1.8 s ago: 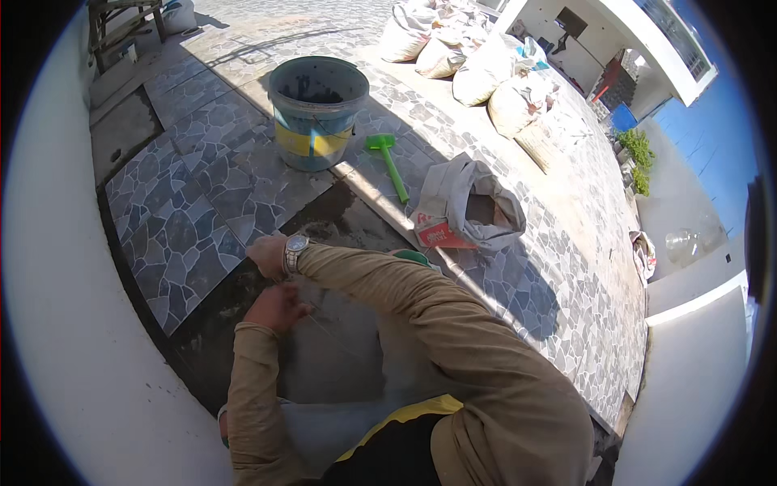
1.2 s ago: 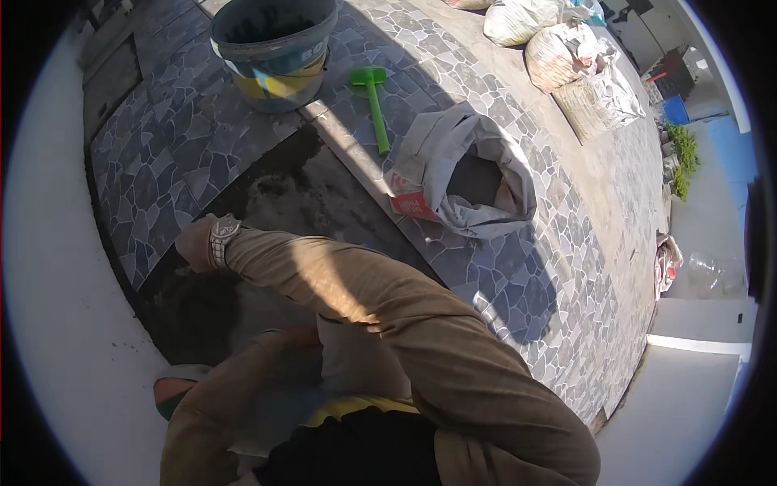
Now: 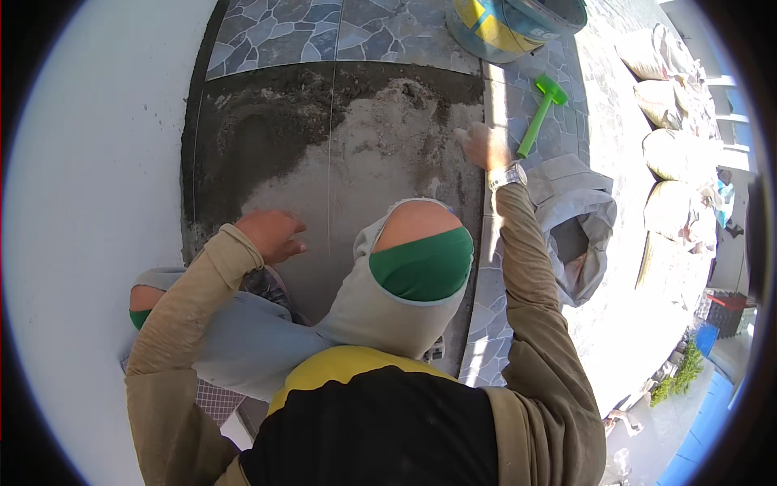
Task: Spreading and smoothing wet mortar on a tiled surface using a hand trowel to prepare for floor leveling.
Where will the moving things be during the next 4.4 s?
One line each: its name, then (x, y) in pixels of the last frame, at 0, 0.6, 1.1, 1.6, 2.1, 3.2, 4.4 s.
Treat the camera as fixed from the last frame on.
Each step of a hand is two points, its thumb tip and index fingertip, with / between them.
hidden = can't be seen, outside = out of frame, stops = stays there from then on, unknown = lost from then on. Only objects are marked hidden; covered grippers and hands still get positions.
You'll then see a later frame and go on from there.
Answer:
blue-handled metal trowel: hidden (440, 166) (314, 65) (299, 66) (271, 71) (284, 64) (341, 53)
left hand: (299, 253)/(298, 234) (330, 247)/(334, 231) (351, 223)/(363, 211) (343, 200)/(356, 176) (335, 185)/(354, 166) (324, 183)/(344, 165) (298, 273)/(303, 260)
right hand: (450, 133)/(467, 137) (447, 213)/(464, 210) (332, 80)/(344, 67) (313, 79)/(325, 68) (281, 82)/(294, 70) (293, 75)/(317, 66) (362, 63)/(375, 56)

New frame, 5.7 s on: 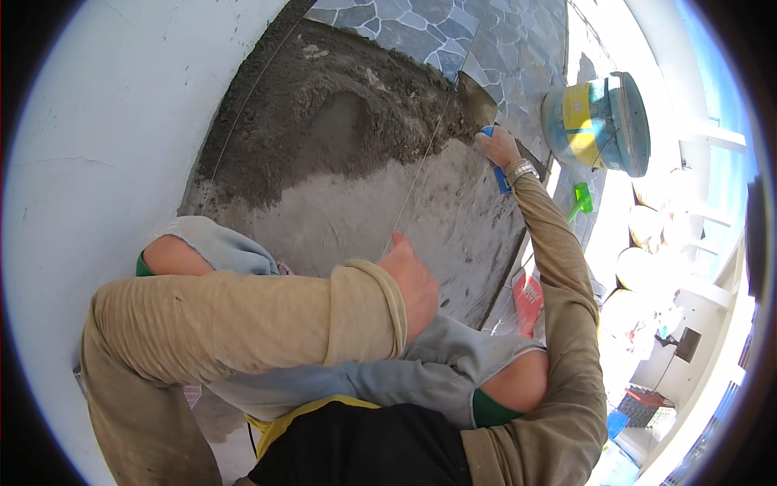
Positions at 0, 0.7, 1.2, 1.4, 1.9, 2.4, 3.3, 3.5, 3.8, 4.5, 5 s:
blue-handled metal trowel: (480, 107) (382, 49) (356, 35) (346, 34) (371, 69) (357, 82) (285, 91) (300, 104) (280, 152) (273, 129) (245, 168)
left hand: (386, 322)/(394, 300) (406, 305)/(427, 275) (397, 296)/(419, 266) (392, 300)/(410, 276) (379, 329)/(403, 306) (385, 340)/(383, 323) (379, 353)/(377, 323) (381, 366)/(382, 332) (370, 395)/(367, 362) (363, 390)/(358, 362) (356, 386)/(352, 364)
right hand: (479, 135)/(488, 142) (378, 74)/(389, 83) (373, 62)/(380, 53) (364, 64)/(371, 52) (397, 110)/(402, 99) (374, 123)/(382, 111) (296, 130)/(310, 115) (308, 152)/(322, 143) (279, 208)/(298, 193) (268, 186)/(284, 171) (265, 219)/(275, 200)

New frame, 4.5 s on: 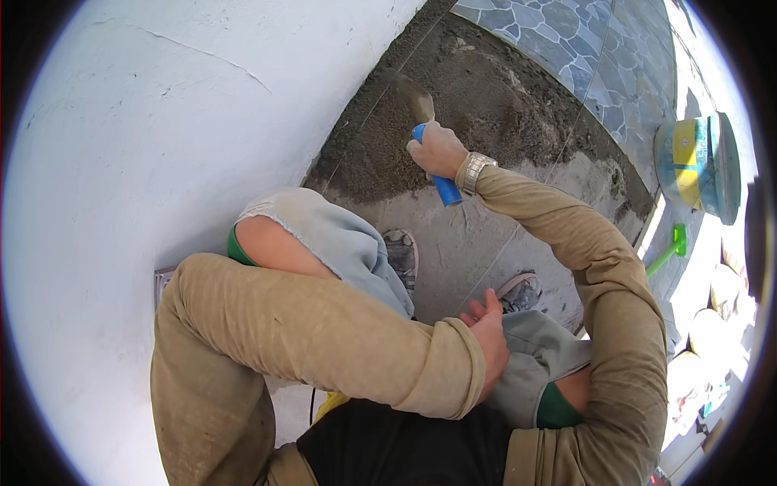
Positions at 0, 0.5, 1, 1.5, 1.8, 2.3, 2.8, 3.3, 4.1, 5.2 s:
blue-handled metal trowel: (421, 107) (391, 135) (543, 107) (551, 133) (529, 106) (554, 87) (483, 17) (501, 29) (597, 102) (615, 118)
left hand: (460, 367)/(464, 338) (455, 361)/(457, 339) (473, 334)/(472, 327) (473, 347)/(478, 329) (470, 349)/(473, 332) (481, 352)/(484, 330) (494, 352)/(497, 324) (491, 370)/(495, 350) (478, 343)/(493, 318) (485, 312)/(492, 297)
right hand: (409, 158)/(425, 148) (403, 186)/(414, 172) (547, 148)/(555, 143) (555, 166)/(565, 159) (536, 149)/(544, 139) (567, 130)/(574, 120) (509, 45)/(509, 40) (528, 56)/(528, 50) (624, 134)/(623, 129) (637, 159)/(635, 149)

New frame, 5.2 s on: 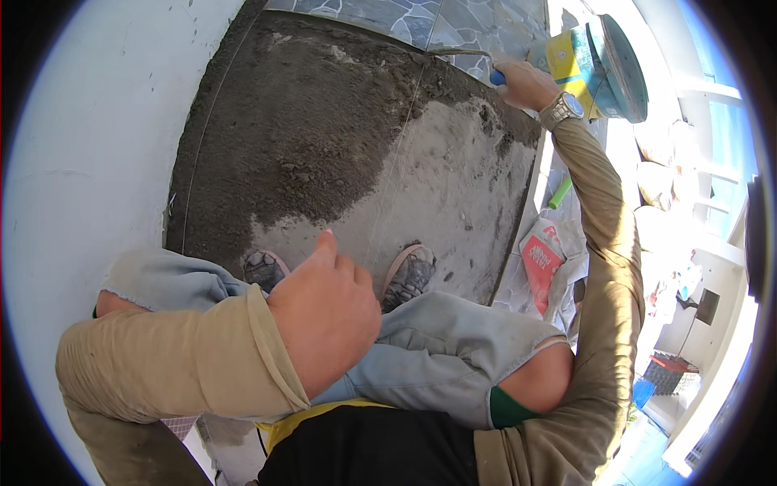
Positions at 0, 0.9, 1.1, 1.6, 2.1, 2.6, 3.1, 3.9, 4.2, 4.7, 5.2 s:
blue-handled metal trowel: (464, 52) (434, 114) (441, 70) (401, 85) (390, 58) (345, 31) (365, 74) (327, 105) (287, 109) (268, 124) (243, 171)
left hand: (339, 320)/(345, 300) (341, 323)/(341, 301) (349, 319)/(348, 298) (356, 322)/(355, 300) (360, 328)/(359, 309) (356, 319)/(356, 300) (344, 351)/(342, 330) (372, 387)/(369, 345) (390, 380)/(372, 340) (391, 336)/(374, 310) (354, 396)/(351, 370)
right hand: (503, 86)/(498, 77) (455, 160)/(459, 145) (450, 108)/(457, 97) (420, 121)/(427, 107) (397, 90)/(410, 84) (352, 65)/(364, 54) (386, 121)/(394, 109) (358, 148)/(366, 135) (321, 142)/(329, 128) (311, 150)/(314, 135) (291, 196)/(292, 178)

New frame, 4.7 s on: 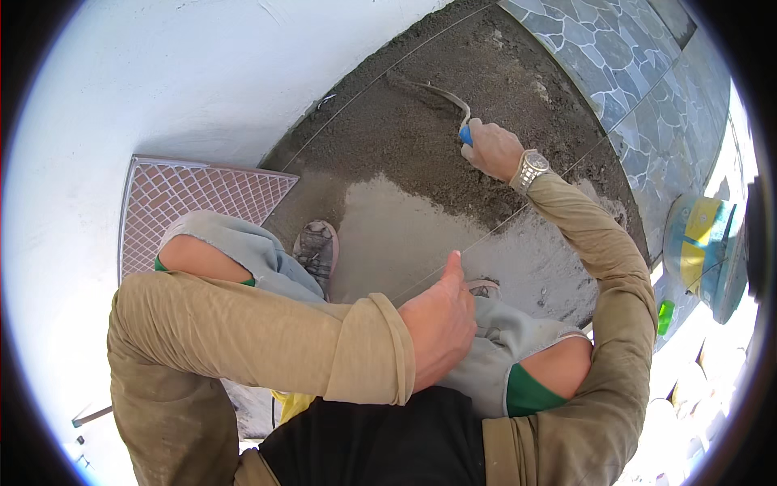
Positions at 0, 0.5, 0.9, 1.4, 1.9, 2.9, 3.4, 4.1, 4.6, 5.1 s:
blue-handled metal trowel: (452, 100) (407, 120) (524, 162) (543, 190) (478, 205) (387, 174) (358, 140) (377, 112) (356, 123) (444, 157)
left hand: (433, 335)/(437, 305) (358, 357)/(373, 337) (301, 392)/(329, 379) (292, 363)/(316, 354) (298, 363)/(314, 345) (305, 372)/(322, 347) (307, 374)/(326, 351) (299, 379)/(318, 357) (303, 375)/(325, 349) (297, 359)/(313, 340)
right hand: (472, 146)/(482, 135) (432, 169)/(443, 156) (507, 209)/(521, 208) (511, 232)/(525, 234) (464, 256)/(479, 249) (442, 180)/(442, 170) (391, 166)/(402, 158) (378, 139)/(390, 152) (356, 153)/(372, 159) (451, 193)/(468, 195)

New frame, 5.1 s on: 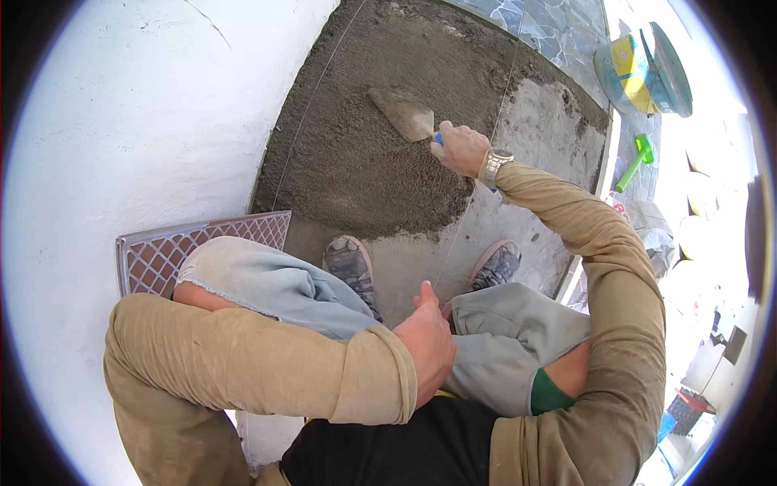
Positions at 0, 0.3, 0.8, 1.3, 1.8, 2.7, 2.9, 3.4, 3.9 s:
blue-handled metal trowel: (412, 120) (446, 100) (566, 170) (564, 212) (543, 138) (484, 90) (484, 102) (453, 177) (461, 166)
left hand: (418, 363)/(417, 336) (420, 355)/(422, 334) (393, 341)/(392, 325) (427, 319)/(428, 301) (450, 318)/(452, 303) (405, 376)/(410, 305) (402, 352)/(386, 289) (386, 332)/(324, 248) (421, 318)/(357, 248)
right hand: (436, 145)/(449, 141) (470, 128)/(473, 132) (547, 222)/(556, 216) (551, 240)/(562, 241) (550, 182)/(555, 178) (520, 102)/(527, 97) (522, 108)/(528, 103) (499, 183)/(500, 170) (501, 183)/(506, 174)

